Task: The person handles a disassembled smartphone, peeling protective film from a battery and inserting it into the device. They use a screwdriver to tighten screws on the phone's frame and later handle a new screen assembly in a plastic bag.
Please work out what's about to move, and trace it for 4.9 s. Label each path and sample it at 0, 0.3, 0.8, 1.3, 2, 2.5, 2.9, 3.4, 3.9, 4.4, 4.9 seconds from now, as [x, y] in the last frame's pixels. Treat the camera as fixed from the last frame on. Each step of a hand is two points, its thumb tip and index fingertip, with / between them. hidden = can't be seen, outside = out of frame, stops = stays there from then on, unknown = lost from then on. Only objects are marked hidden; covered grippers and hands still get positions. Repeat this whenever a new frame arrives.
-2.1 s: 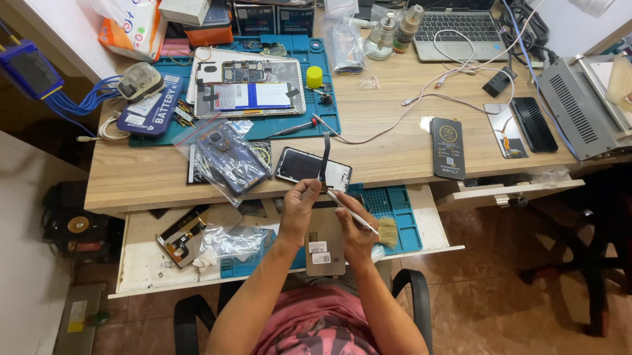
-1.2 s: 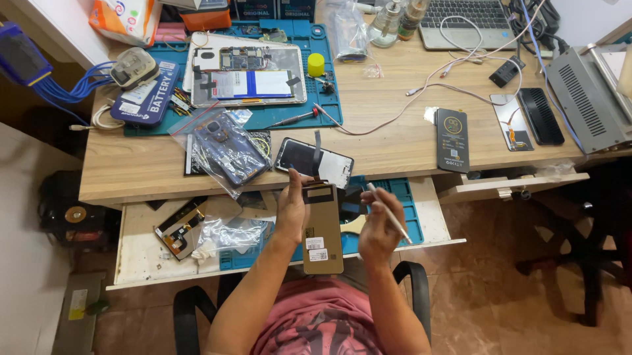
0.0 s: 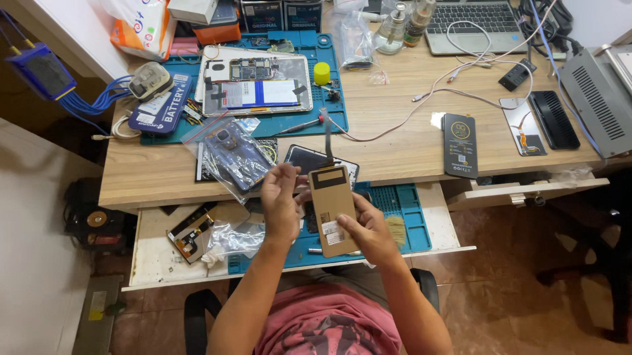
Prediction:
phone screen assembly with flex cable: [334, 211] [340, 219] [340, 226] [332, 235] [331, 237] [331, 238] [331, 238] [330, 238] stops
left hand: [290, 167]/[290, 167] [301, 200]/[304, 212] [291, 201]/[286, 189] [302, 191]/[313, 195] [318, 213]/[322, 215] [320, 211]/[325, 214] [318, 208]/[322, 212] [315, 204]/[319, 210] [315, 205]/[316, 208] [314, 208]/[314, 209] [315, 211]/[313, 215]
right hand: [339, 216]/[336, 190] [346, 223]/[342, 195] [347, 228]/[339, 201] [339, 242]/[328, 213] [342, 240]/[332, 218] [341, 241]/[329, 217] [338, 241]/[327, 216] [337, 243]/[328, 217] [340, 245]/[331, 218] [336, 246]/[326, 219] [336, 247]/[324, 219]

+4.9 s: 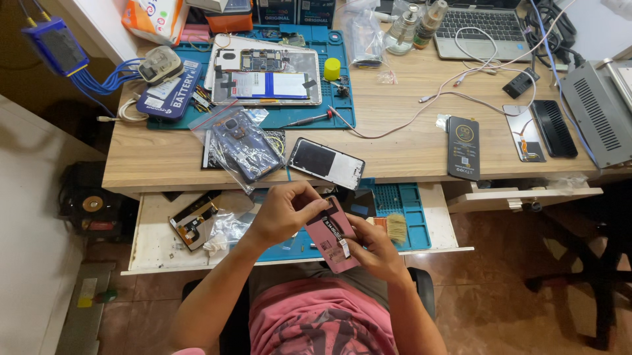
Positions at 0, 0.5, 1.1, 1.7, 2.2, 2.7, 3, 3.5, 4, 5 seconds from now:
phone screen assembly with flex cable: [336, 235] [337, 235] [340, 233] [350, 223] [370, 251] [359, 235] [414, 213] [422, 190] [405, 204] [378, 209]
opened smartphone body with red battery: [326, 164] [326, 164] [326, 164] [326, 164] [326, 164] [326, 164] [326, 164] [328, 162] [339, 188] [328, 215]
left hand: [324, 203]/[322, 206] [331, 197]/[324, 206] [336, 195]/[330, 202] [346, 218]/[345, 212] [374, 256]/[369, 263] [402, 278]/[406, 271] [330, 199]/[337, 207] [346, 177]/[345, 190] [345, 216]/[339, 232] [297, 208]/[346, 194]
right hand: [341, 240]/[332, 212] [339, 239]/[332, 210] [345, 237]/[339, 208] [353, 228]/[352, 200] [414, 252]/[374, 225] [379, 289]/[364, 240] [423, 246]/[408, 200] [432, 223]/[416, 181] [424, 244]/[397, 193] [397, 246]/[370, 203]

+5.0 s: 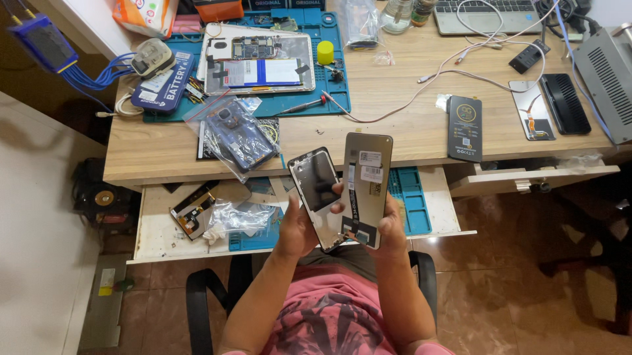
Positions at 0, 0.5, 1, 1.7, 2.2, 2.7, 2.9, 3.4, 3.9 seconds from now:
phone screen assembly with flex cable: [365, 189] [376, 185] [354, 199] [345, 197] [342, 192] [322, 174] [320, 174] [307, 175] [301, 161]
opened smartphone body with red battery: [320, 198] [293, 179] [286, 174] [291, 176] [295, 180] [304, 180] [306, 178] [298, 181] [295, 167]
left hand: [287, 193]/[337, 177] [264, 173]/[300, 155] [263, 181]/[289, 148] [279, 198]/[279, 147] [287, 202]/[281, 148] [315, 203]/[280, 146] [313, 197]/[283, 144] [316, 199]/[288, 144] [314, 188]/[292, 143]
right hand: [385, 226]/[359, 184] [370, 231]/[371, 179] [355, 250]/[370, 185] [353, 247]/[368, 176] [350, 241]/[367, 169] [335, 220]/[345, 149] [329, 218]/[338, 149] [316, 220]/[320, 158] [313, 213]/[308, 163]

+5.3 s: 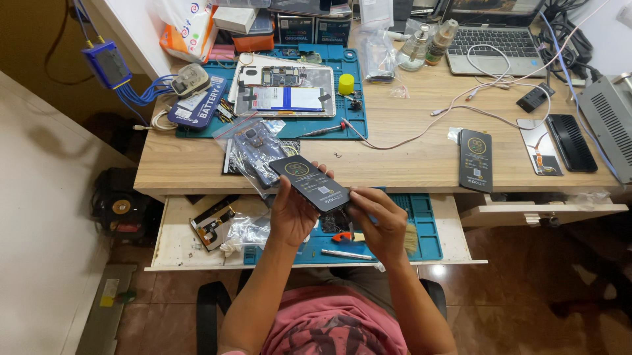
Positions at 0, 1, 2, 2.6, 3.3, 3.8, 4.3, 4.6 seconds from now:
phone screen assembly with flex cable: [310, 182] [312, 186] [332, 202] [351, 190] hidden hidden hidden hidden
opened smartphone body with red battery: [307, 189] [308, 192] [326, 207] [344, 189] [351, 185] [345, 191] [343, 196] [341, 198]
left hand: [284, 176]/[316, 163] [291, 180]/[320, 165] [342, 229]/[333, 175] [348, 193]/[338, 167] [353, 208]/[346, 177] [341, 190]/[343, 178] [334, 194]/[339, 182] [335, 196]/[337, 184]
right hand: [349, 208]/[351, 195] [336, 221]/[332, 209] [349, 268]/[332, 204] [353, 204]/[350, 185] [370, 185]/[360, 176] [362, 194]/[353, 182] [357, 200]/[351, 188] [354, 199]/[351, 185]

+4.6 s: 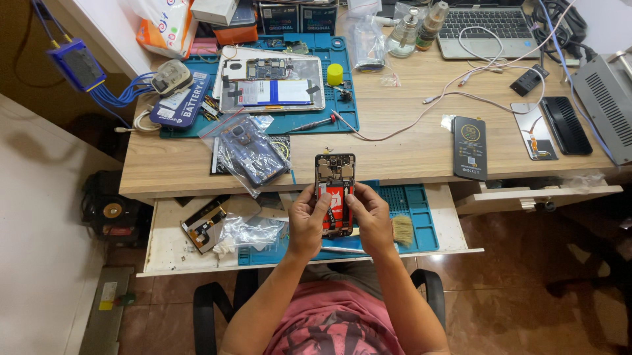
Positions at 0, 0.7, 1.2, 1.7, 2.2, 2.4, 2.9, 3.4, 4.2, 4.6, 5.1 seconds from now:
left hand: [328, 194]/[330, 182] [342, 202]/[342, 189] [343, 203]/[342, 190] [339, 202]/[341, 191] [340, 201]/[342, 189] [339, 204]/[340, 192] [339, 203]/[341, 191] [342, 203]/[341, 189] [338, 205]/[339, 194] [337, 205]/[339, 194] [324, 196]/[321, 180]
right hand: [348, 196]/[344, 182] [340, 180]/[336, 154] [340, 188]/[338, 149] [336, 189]/[335, 151] [337, 184]/[335, 147] [336, 186]/[333, 148] [337, 187]/[335, 150] [336, 189]/[334, 153] [337, 188]/[334, 151] [336, 189]/[333, 151] [344, 189]/[354, 156]

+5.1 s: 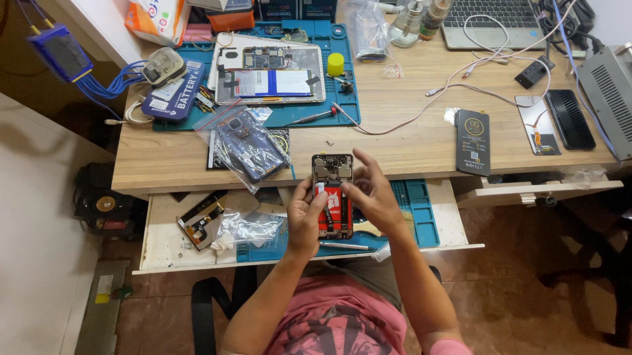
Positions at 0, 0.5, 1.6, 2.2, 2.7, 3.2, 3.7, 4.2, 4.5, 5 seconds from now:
opened smartphone body with red battery: [333, 196] [338, 205] [339, 209] [338, 209] [338, 203] [341, 212] stops
left hand: [324, 193]/[321, 175] [321, 190]/[320, 177] [321, 195]/[326, 173] [323, 195]/[325, 176] [346, 207]/[341, 190] [349, 217]/[346, 198] [338, 205]/[343, 192] [339, 205]/[345, 200] stops
right hand: [345, 185]/[355, 150] [347, 216]/[348, 180] [347, 219]/[349, 182] [346, 221]/[347, 184] [344, 215]/[349, 181] [354, 195]/[356, 163] [348, 196]/[352, 165] [344, 200]/[352, 166] stops

